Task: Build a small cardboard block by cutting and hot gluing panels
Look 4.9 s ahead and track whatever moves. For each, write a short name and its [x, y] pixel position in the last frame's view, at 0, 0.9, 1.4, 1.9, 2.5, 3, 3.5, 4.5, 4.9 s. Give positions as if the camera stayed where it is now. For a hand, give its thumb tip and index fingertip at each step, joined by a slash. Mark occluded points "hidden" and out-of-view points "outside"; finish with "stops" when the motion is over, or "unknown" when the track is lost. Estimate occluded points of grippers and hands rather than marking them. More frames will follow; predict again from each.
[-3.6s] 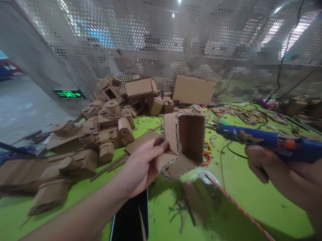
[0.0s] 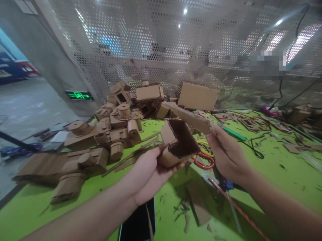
L-shaped cardboard box: [178, 142] [177, 141] [173, 143] [168, 149] [176, 146] [190, 133] [184, 135] [191, 143] [193, 147]
flat rectangular cardboard panel: [189, 118] [187, 119] [178, 127] [173, 135] [176, 129] [182, 112] [180, 153] [181, 120] [186, 122]
left hand: [169, 146]/[176, 139] [167, 147]/[176, 140] [167, 148]/[178, 140] [166, 147]/[175, 136] [168, 140]/[183, 138] [165, 130]/[162, 132] [164, 127]/[179, 127] [186, 163]/[174, 131] [187, 173]/[174, 132]
right hand: [208, 137]/[196, 119] [203, 139]/[194, 122] [197, 149]/[188, 128] [194, 155]/[180, 136] [189, 164]/[183, 131] [203, 141]/[201, 122] [201, 129]/[186, 135] [204, 162]/[197, 131] [205, 167]/[204, 132]

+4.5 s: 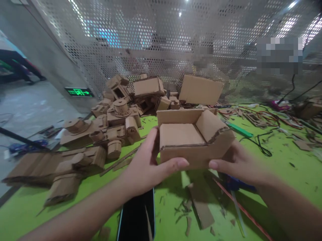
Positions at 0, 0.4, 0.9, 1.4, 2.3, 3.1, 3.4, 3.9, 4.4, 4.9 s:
L-shaped cardboard box: [194, 143] [196, 147] [192, 156] [193, 157] [194, 142] [194, 142] [196, 148] [193, 152] [193, 155] [192, 156]
flat rectangular cardboard panel: [181, 117] [185, 123] [184, 132] [186, 129] [192, 167] [192, 168] [187, 121] [184, 128] stops
left hand: [188, 165]/[175, 129] [188, 177]/[174, 130] [187, 177]/[176, 133] [189, 164]/[180, 136] [184, 174]/[177, 127] [183, 178]/[176, 127] [186, 179]/[161, 116] [186, 172]/[175, 132] [188, 169]/[177, 134] [185, 157]/[178, 134]
right hand: [208, 164]/[200, 129] [209, 169]/[208, 130] [210, 166]/[207, 134] [212, 147]/[204, 128] [213, 132]/[195, 138] [212, 136]/[196, 137] [208, 158]/[199, 132] [201, 172]/[199, 129] [205, 170]/[199, 131] [215, 155]/[199, 135]

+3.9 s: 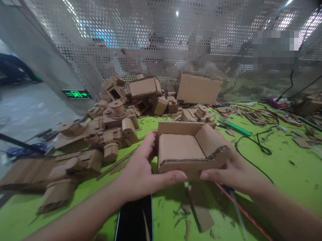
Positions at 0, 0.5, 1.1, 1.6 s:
L-shaped cardboard box: [191, 154] [191, 157] [189, 158] [165, 130]
left hand: [184, 176]/[172, 134] [185, 172]/[175, 135] [182, 160]/[176, 135] [144, 118]/[155, 121]
right hand: [199, 174]/[197, 130] [203, 173]/[197, 131] [213, 157]/[197, 136] unknown

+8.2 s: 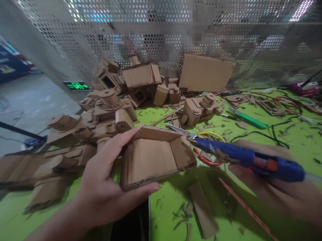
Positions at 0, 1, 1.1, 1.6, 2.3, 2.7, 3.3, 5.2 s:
L-shaped cardboard box: [157, 159] [155, 177] [155, 177] [159, 159] [168, 146] [154, 130] [158, 132] [159, 135]
blue hot glue gun: [247, 158] [226, 183] [226, 181] [243, 157] [248, 141] [218, 186] [214, 191] [221, 192]
flat rectangular cardboard panel: [160, 135] [167, 149] [167, 149] [157, 133] [180, 169] [174, 141] [177, 148] [177, 152]
left hand: [148, 175]/[136, 128] [166, 195]/[156, 145] [166, 196]/[157, 144] [148, 176]/[131, 134] [146, 141]/[155, 136] [133, 133]/[141, 124] [135, 139]/[140, 122] [137, 138]/[141, 123]
right hand: [226, 165]/[233, 171] [225, 177]/[223, 183] [225, 177]/[225, 183] [227, 159]/[233, 167] [222, 152]/[217, 143] [202, 200]/[202, 185] [203, 201]/[201, 192] [217, 189]/[222, 192]

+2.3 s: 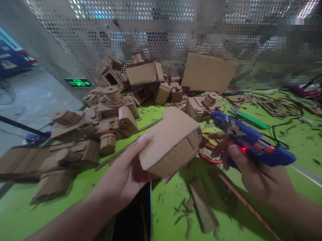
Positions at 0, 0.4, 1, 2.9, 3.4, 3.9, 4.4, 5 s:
L-shaped cardboard box: [170, 143] [157, 127] [161, 129] [163, 132] [166, 134] [178, 142] [183, 159] [148, 130]
blue hot glue gun: [250, 139] [220, 182] [215, 187] [223, 187] [256, 146] [262, 147] [242, 145] [224, 194]
flat rectangular cardboard panel: [182, 165] [177, 138] [179, 145] [180, 148] [178, 156] hidden hidden [162, 163]
left hand: [150, 137]/[157, 133] [137, 129]/[144, 120] [140, 135]/[143, 119] [141, 133]/[144, 120] [144, 137]/[153, 125] [158, 148]/[171, 144] [164, 165]/[174, 147] [133, 134]/[140, 123]
right hand: [224, 150]/[219, 141] [204, 195]/[204, 181] [205, 196]/[203, 188] [219, 185]/[223, 188] [232, 151]/[240, 161] [221, 152]/[215, 152] [212, 157]/[208, 152] [206, 196]/[213, 195]

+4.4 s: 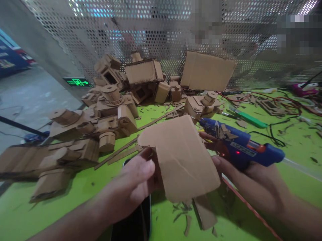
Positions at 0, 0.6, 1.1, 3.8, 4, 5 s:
L-shaped cardboard box: [181, 157] [147, 128] [148, 131] [159, 126] stops
blue hot glue gun: [240, 143] [222, 191] [212, 192] [250, 147] [225, 173] [226, 158]
flat rectangular cardboard panel: hidden [161, 162] [166, 159] [180, 140] [183, 140] [181, 143]
left hand: [162, 163]/[173, 145] [131, 133]/[138, 122] [142, 136]/[143, 129] [147, 137]/[155, 127] [151, 140]/[158, 128] [155, 147]/[160, 127]
right hand: [210, 155]/[207, 151] [204, 193]/[211, 193] [202, 194]/[210, 198] [221, 152]/[220, 151] [206, 178]/[213, 173] [216, 164]/[222, 167]

